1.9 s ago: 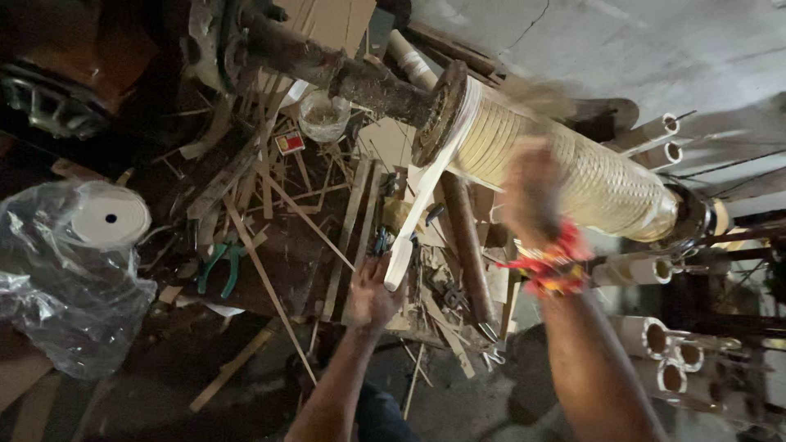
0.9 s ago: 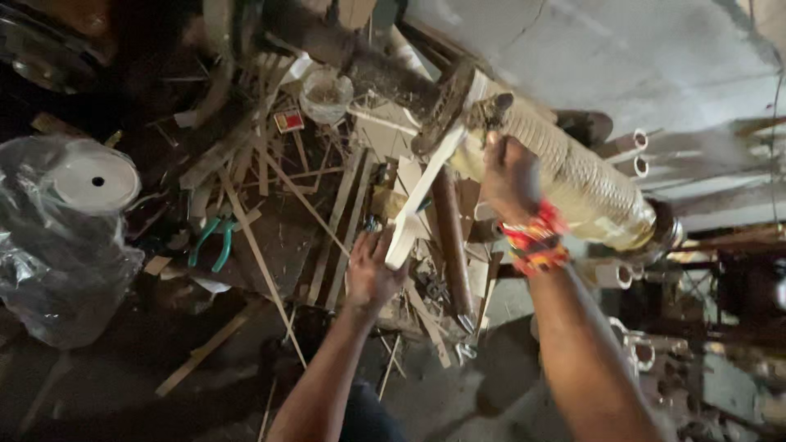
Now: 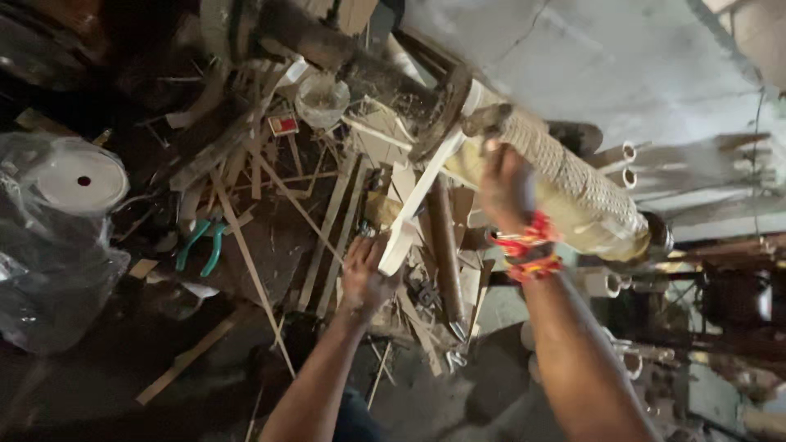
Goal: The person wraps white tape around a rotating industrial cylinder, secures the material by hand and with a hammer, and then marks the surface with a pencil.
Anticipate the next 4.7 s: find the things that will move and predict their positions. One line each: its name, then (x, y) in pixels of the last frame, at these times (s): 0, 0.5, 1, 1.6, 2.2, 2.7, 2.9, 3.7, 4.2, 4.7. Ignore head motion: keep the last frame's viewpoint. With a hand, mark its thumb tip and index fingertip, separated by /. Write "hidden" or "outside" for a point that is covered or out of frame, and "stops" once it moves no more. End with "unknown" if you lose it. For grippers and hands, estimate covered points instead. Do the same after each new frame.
white tape roll: (397, 249) (426, 211) (433, 211) (430, 204) (432, 201) (415, 204) (411, 205) (432, 212) (414, 214) (439, 199)
metal hammer: (490, 135) (493, 113) (534, 106) (514, 119) (509, 149) (475, 246) (510, 182) (552, 146) (469, 125) (489, 139)
left hand: (407, 251)/(392, 229) (427, 221)/(412, 199) (434, 216)/(419, 192) (437, 210)/(423, 185) (433, 204)/(421, 184) (427, 205)/(414, 195) (425, 203)/(416, 195) (433, 220)/(420, 192) (433, 223)/(417, 198) (440, 222)/(423, 184)
right hand: (506, 145)/(504, 152) (487, 122)/(509, 121) (523, 115)/(510, 145) (506, 138)/(492, 153) (501, 163)/(493, 175) (474, 241)/(461, 258) (510, 197)/(492, 212) (531, 165)/(533, 149) (484, 151)/(479, 161) (475, 161)/(486, 140)

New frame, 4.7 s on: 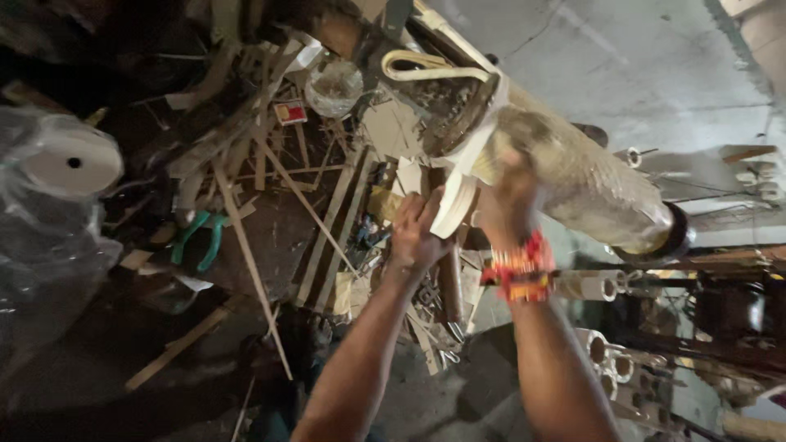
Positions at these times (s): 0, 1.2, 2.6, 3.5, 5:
white tape roll: (453, 206) (463, 157) (430, 231) (429, 216) (450, 205)
metal hammer: (516, 147) (525, 136) (508, 115) (489, 128) (514, 167)
left hand: (452, 230)/(439, 189) (468, 166)/(455, 156) (434, 231)/(425, 210) (437, 233)/(427, 206) (451, 209)/(446, 184)
right hand: (500, 171)/(511, 148) (521, 138)/(512, 148) (505, 124)/(494, 142) (500, 139)/(490, 145) (507, 176)/(498, 181)

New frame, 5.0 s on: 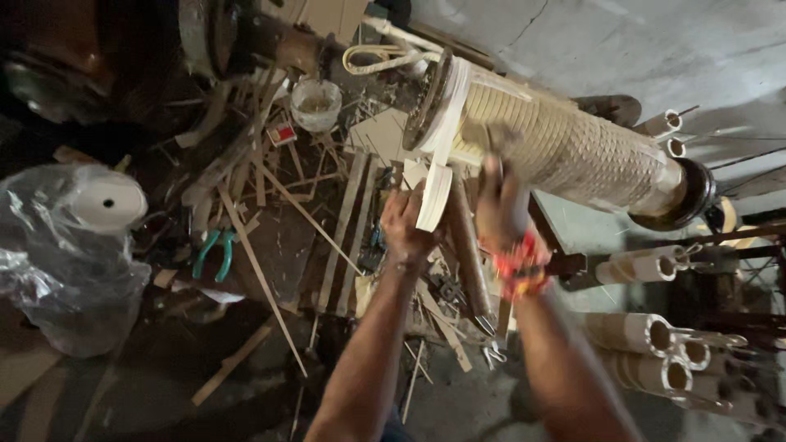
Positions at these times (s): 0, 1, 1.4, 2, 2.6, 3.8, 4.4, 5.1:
white tape roll: (434, 199) (413, 231) (411, 273) (390, 286) (371, 285) (355, 294) stops
metal hammer: (494, 152) (428, 276) stops
left hand: (436, 204)/(424, 179) (427, 250)/(409, 244) (449, 157)/(430, 166) (435, 178)/(425, 190) (421, 200)/(416, 205) (429, 187)/(423, 197) (425, 193)/(421, 194) (425, 200)/(417, 210)
right hand: (489, 162)/(484, 169) (429, 205)/(388, 188) (439, 252)/(415, 243) (421, 274)/(396, 259) (403, 273)/(374, 258) (388, 283)/(366, 270) stops

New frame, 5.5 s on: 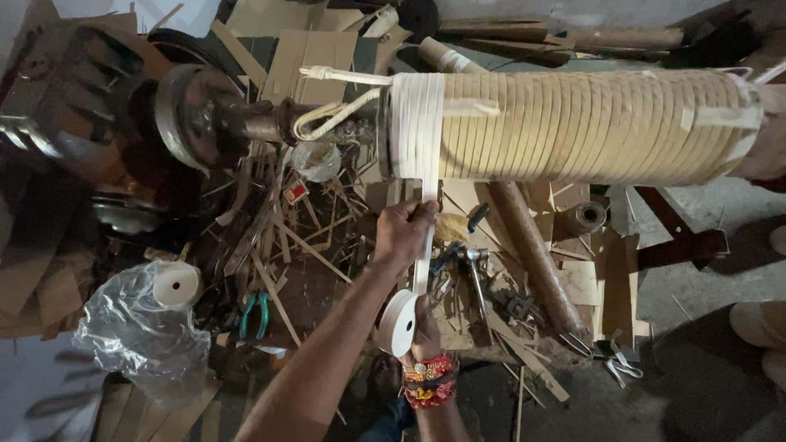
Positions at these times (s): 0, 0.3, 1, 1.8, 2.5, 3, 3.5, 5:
white tape roll: (398, 323) (398, 323) (397, 321) (398, 319) (398, 316) (400, 314) (404, 311) (386, 304)
right hand: (428, 297)/(400, 292) (429, 300)/(400, 294) (429, 300)/(398, 291) (429, 295)/(398, 290) (428, 291)/(399, 285) (429, 290)/(404, 280) (433, 287)/(407, 282) (414, 283)/(395, 269)

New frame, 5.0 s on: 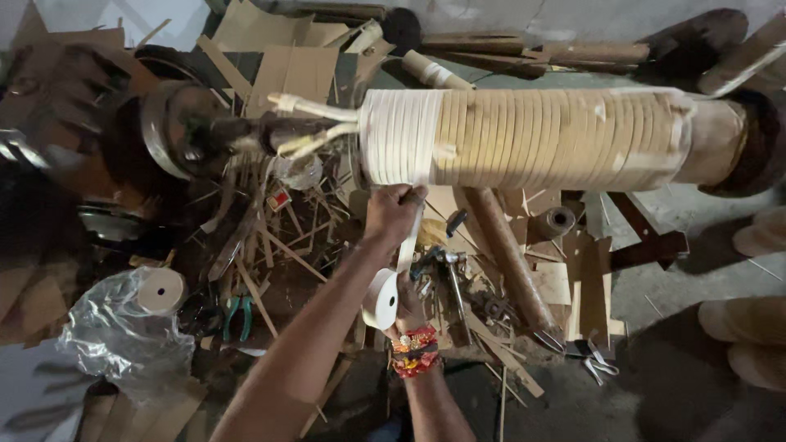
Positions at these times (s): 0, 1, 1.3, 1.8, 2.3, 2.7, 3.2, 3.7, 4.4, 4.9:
white tape roll: (381, 298) (429, 323) (461, 324) (509, 347) (535, 346) (575, 354) (598, 349) (606, 348) (624, 322) (635, 341)
left hand: (423, 190)/(418, 208) (429, 201)/(431, 206) (437, 198)/(440, 198) (471, 204)/(475, 211) (521, 213)/(513, 208) (549, 217)/(530, 209) (591, 214)/(578, 215) (607, 223)/(595, 216) (651, 212)/(642, 223) (671, 220)/(658, 232)
right hand: (407, 277)/(389, 265) (453, 294)/(428, 295) (483, 293)/(453, 300) (530, 316)/(503, 313) (560, 318)/(535, 309) (599, 323)/(568, 325) (625, 320)/(587, 320) (642, 319)/(602, 313) (659, 303)/(622, 296) (649, 316)/(624, 315)

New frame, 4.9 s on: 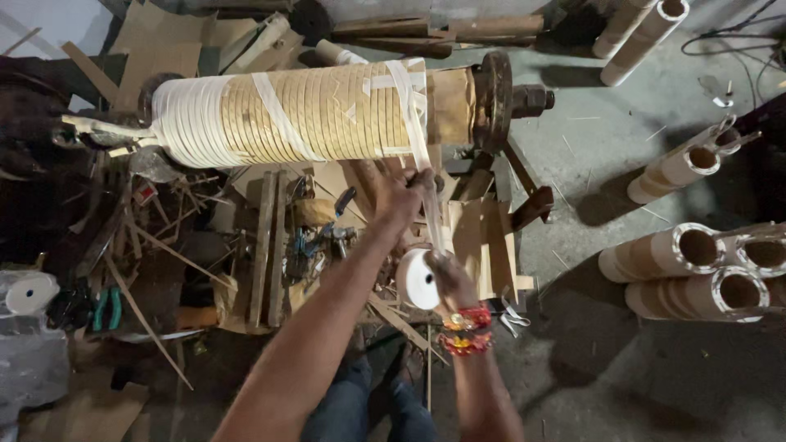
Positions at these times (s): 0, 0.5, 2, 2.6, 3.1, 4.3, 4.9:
white tape roll: (420, 279) (412, 271) (394, 240) (409, 251) (406, 239) (381, 201) (382, 226)
metal hammer: (344, 242) (344, 242) (319, 269) (333, 174) (389, 108) (406, 64) (402, 88)
left hand: (430, 170)/(432, 183) (428, 168)/(428, 179) (331, 262)/(322, 259) (329, 183)/(333, 198) (396, 119)/(382, 125) (403, 62)/(379, 91) (404, 96)/(394, 110)
right hand: (427, 255)/(415, 259) (427, 247)/(415, 252) (413, 215)/(385, 221) (428, 230)/(399, 227) (424, 222)/(399, 221) (404, 180)/(379, 185) (402, 203)/(391, 213)

